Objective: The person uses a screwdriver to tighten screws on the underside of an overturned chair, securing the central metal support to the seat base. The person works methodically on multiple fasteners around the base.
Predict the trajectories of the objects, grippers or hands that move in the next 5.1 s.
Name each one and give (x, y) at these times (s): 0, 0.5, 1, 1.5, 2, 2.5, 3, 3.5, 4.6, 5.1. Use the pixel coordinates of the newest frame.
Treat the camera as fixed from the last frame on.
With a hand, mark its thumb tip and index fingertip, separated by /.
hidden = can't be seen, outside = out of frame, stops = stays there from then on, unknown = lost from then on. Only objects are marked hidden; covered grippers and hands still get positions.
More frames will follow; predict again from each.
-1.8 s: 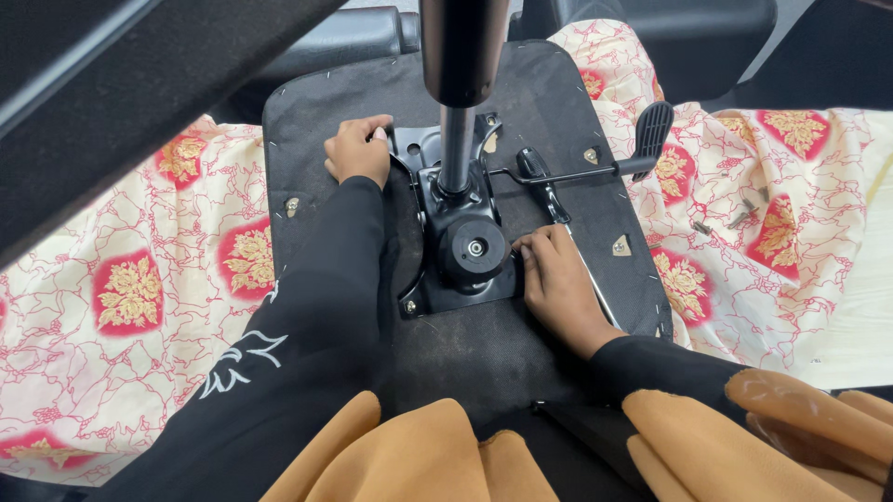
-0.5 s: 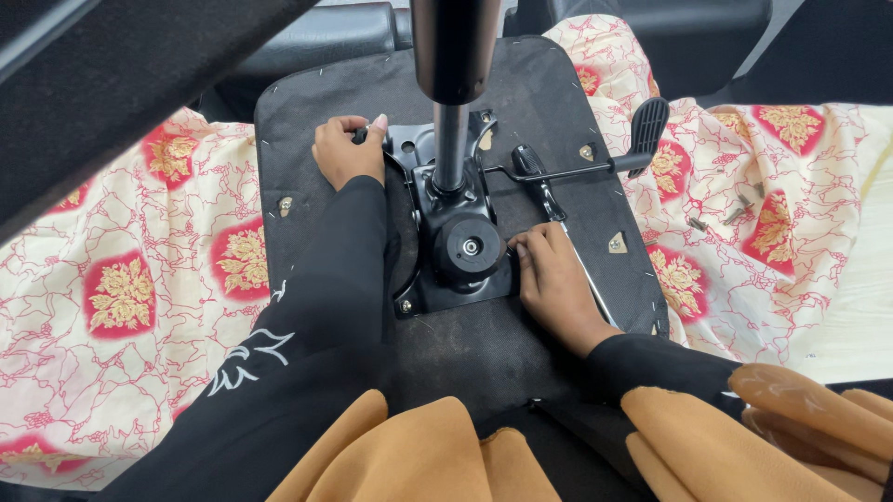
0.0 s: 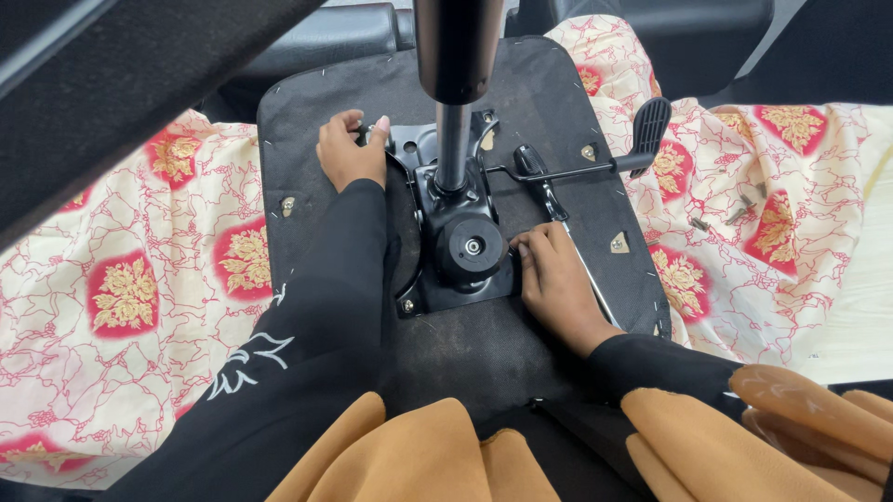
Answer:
left hand: (384, 123)/(362, 118) (391, 127)/(367, 115) (391, 131)/(372, 121) (391, 127)/(366, 117) (376, 131)/(378, 126) (382, 133)/(374, 127) (383, 131)/(365, 121) (376, 139)/(384, 132) (383, 126)/(373, 132) (372, 130)/(375, 131)

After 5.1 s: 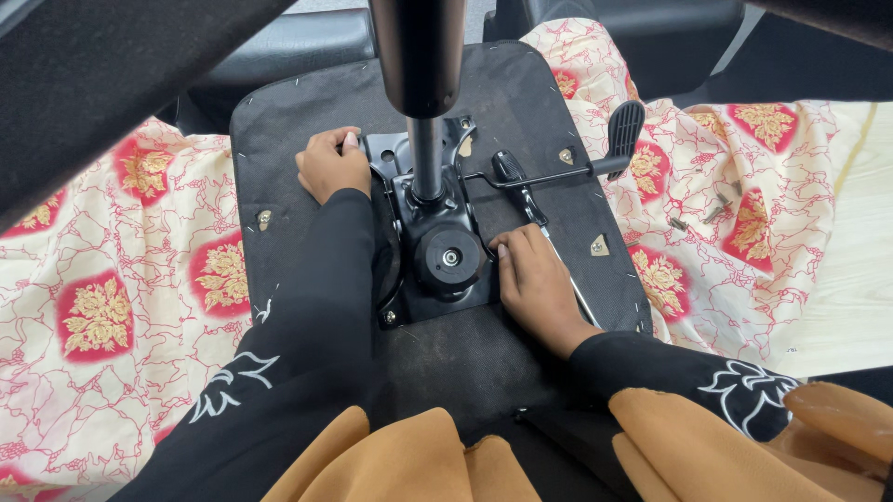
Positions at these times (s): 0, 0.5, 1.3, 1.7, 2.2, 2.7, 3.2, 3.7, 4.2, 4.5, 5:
small metal bolt: (342, 145) (346, 144) (352, 135) (348, 140) (343, 143) (361, 149) (363, 138) stops
small metal bolt: hidden hidden hidden hidden hidden hidden (505, 143) (482, 121) (478, 122) (475, 116) (484, 112)
left hand: (351, 134)/(356, 134) (356, 135)/(361, 133) (373, 129)/(349, 125) (360, 132)/(364, 132) (358, 132)/(358, 135) (371, 152)/(348, 126) (395, 192)/(373, 150) (396, 198)/(398, 155) stops
right hand: (502, 249)/(498, 245) (502, 250)/(497, 245) (502, 249)/(499, 245) (502, 248)/(500, 243) (503, 247)/(499, 244) (509, 249)/(507, 243) (505, 137)/(510, 127) (490, 118)/(489, 106) (488, 119)/(484, 114) (483, 115)/(479, 115) (476, 119)/(479, 112)

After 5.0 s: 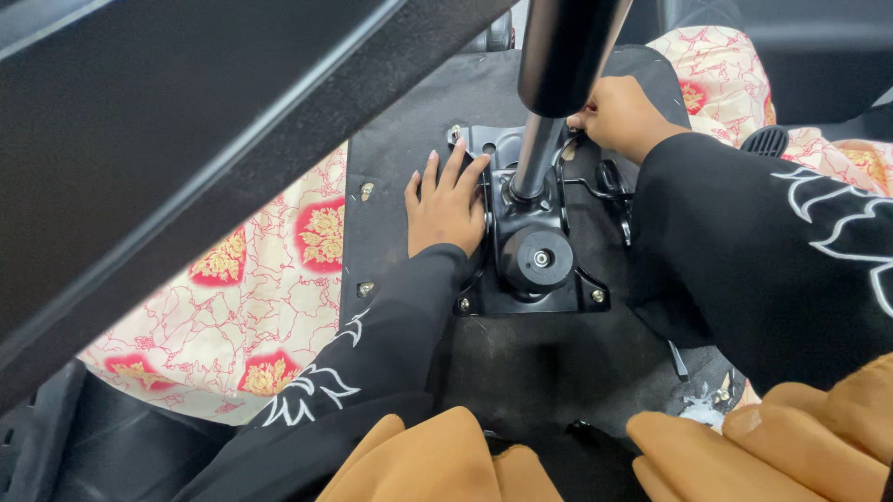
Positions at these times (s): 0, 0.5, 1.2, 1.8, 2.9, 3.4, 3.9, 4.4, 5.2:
right hand: (571, 122)/(576, 115) (570, 122)/(575, 118) (570, 121)/(574, 106) (572, 120)/(573, 113) (573, 118)/(575, 111) (572, 105)/(578, 98) (655, 497)/(646, 464) (667, 491)/(651, 465) (662, 493)/(651, 465)

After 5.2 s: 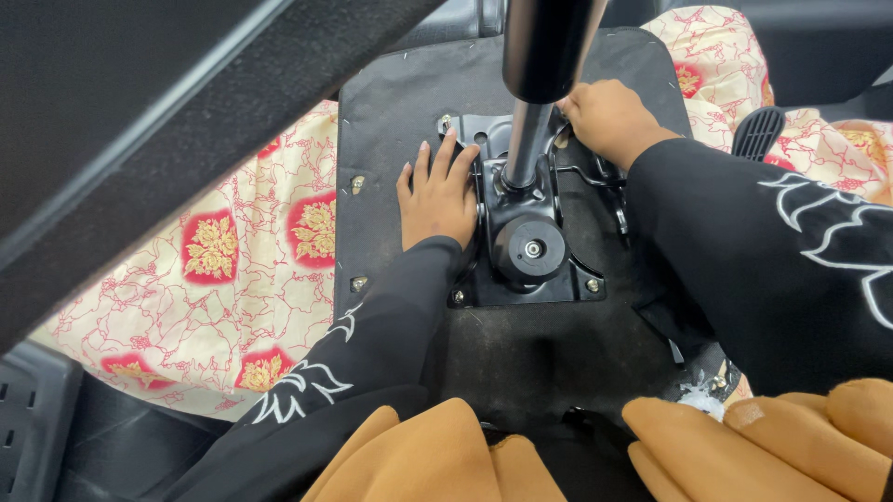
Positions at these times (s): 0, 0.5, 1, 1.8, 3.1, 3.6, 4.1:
right hand: (665, 478)/(653, 451) (662, 499)/(657, 451) (681, 492)/(660, 453) (668, 501)/(650, 458) (686, 483)/(641, 445) (676, 486)/(651, 449) (668, 487)/(652, 455)

